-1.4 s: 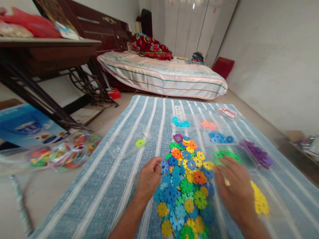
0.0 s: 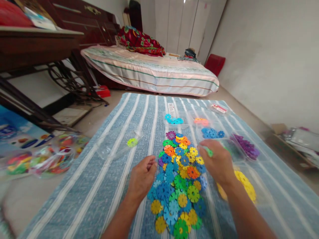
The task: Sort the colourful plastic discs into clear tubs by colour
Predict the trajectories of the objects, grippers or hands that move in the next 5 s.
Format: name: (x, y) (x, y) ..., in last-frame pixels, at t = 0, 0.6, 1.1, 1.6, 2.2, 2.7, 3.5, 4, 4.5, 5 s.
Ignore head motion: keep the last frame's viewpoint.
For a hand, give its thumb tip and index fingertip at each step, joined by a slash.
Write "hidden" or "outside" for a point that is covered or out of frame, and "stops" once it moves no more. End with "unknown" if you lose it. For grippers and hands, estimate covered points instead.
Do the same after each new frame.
pile of mixed colourful plastic discs: (178, 183) (178, 183) (178, 183) (179, 184) (179, 176) (181, 174) (178, 174) stops
green plastic disc: hidden hidden hidden hidden hidden hidden hidden (176, 163) (177, 160) (219, 153)
left hand: (156, 163)/(156, 159) (159, 168)/(159, 170) (160, 169)/(158, 174) (160, 182)/(155, 183) (154, 226)/(164, 183) (171, 188)/(172, 167) (170, 157)/(171, 153) (162, 155)/(163, 145) (161, 153)/(161, 146) (156, 152)/(157, 146)
right hand: (202, 147)/(201, 145) (185, 187)/(181, 184) (203, 166)/(198, 166) (187, 230)/(186, 192) (181, 222)/(180, 193) (185, 171)/(177, 167) (194, 163)/(189, 159) (176, 164)/(176, 156) (181, 160)/(180, 163) (215, 151)/(214, 147)

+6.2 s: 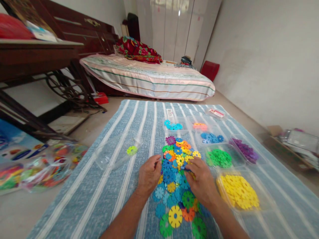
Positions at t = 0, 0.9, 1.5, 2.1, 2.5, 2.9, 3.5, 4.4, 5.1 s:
blue plastic disc: (186, 169) (213, 168) (219, 138) hidden hidden hidden hidden hidden hidden
blue plastic disc: hidden (164, 163) (164, 162) (170, 165) (205, 137) hidden hidden hidden hidden
small yellow plastic disc: hidden hidden hidden hidden hidden (189, 158) (197, 155) (194, 156) (193, 154)
left hand: (159, 162)/(161, 157) (167, 163)/(164, 159) (166, 164)/(164, 164) (172, 168)/(170, 168) (168, 165)/(168, 164) (168, 164)/(168, 165) stops
right hand: (188, 171)/(183, 169) (217, 168)/(216, 170) (221, 141)/(219, 142) (175, 165)/(174, 168) (206, 140)/(205, 137) (192, 170)/(185, 165) (202, 149)/(198, 151) (195, 167)/(194, 172) (190, 163)/(193, 159)

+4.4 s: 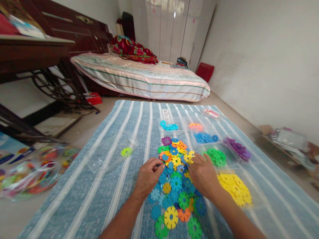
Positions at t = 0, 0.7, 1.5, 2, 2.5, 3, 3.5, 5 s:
small yellow plastic disc: (190, 157) (190, 154) (212, 163) hidden hidden hidden hidden hidden
right hand: (191, 167)/(190, 173) (186, 164)/(189, 159) (218, 162)/(218, 169) (204, 174)/(201, 179) (184, 172)/(179, 168) (185, 172)/(183, 173) (198, 150)/(199, 154) (180, 188)/(179, 176)

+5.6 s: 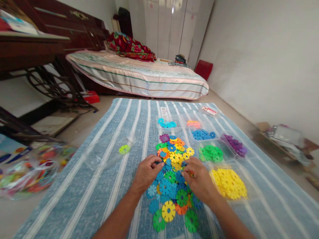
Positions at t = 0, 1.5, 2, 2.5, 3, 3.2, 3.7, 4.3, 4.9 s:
right hand: (184, 172)/(183, 177) (182, 171)/(181, 174) (188, 185)/(183, 184) (188, 202)/(181, 188) (185, 192)/(182, 192) (184, 188)/(182, 190) (185, 181)/(182, 183) (185, 179)/(183, 185) (202, 163)/(198, 160)

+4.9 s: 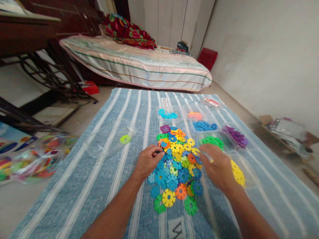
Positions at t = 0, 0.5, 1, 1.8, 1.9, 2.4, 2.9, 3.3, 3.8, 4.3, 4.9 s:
light blue plastic disc: hidden hidden hidden hidden hidden hidden hidden hidden (170, 169) (184, 161) (188, 155)
right hand: (201, 153)/(198, 150) (183, 175)/(181, 177) (198, 133)/(197, 128) (180, 177)/(180, 179) (180, 173)/(181, 177) (174, 117)/(180, 123) (168, 146)/(169, 150) (159, 187)/(158, 172) (173, 168)/(173, 171) (186, 158)/(185, 163) (191, 149)/(191, 156)

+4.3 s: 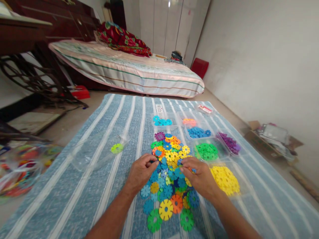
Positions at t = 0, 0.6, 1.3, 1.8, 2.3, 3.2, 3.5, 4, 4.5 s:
light blue plastic disc: (180, 171) (184, 165) (184, 147) (169, 123) hidden hidden hidden hidden hidden
light blue plastic disc: hidden hidden hidden hidden hidden (163, 169) (162, 168) (167, 123) hidden
right hand: (182, 168)/(181, 173) (187, 158)/(187, 165) (185, 141)/(192, 148) (172, 123)/(176, 130) (168, 189)/(167, 190) (166, 206)/(164, 201) (167, 200)/(165, 203) (168, 122)/(168, 125) (149, 237)/(151, 216)

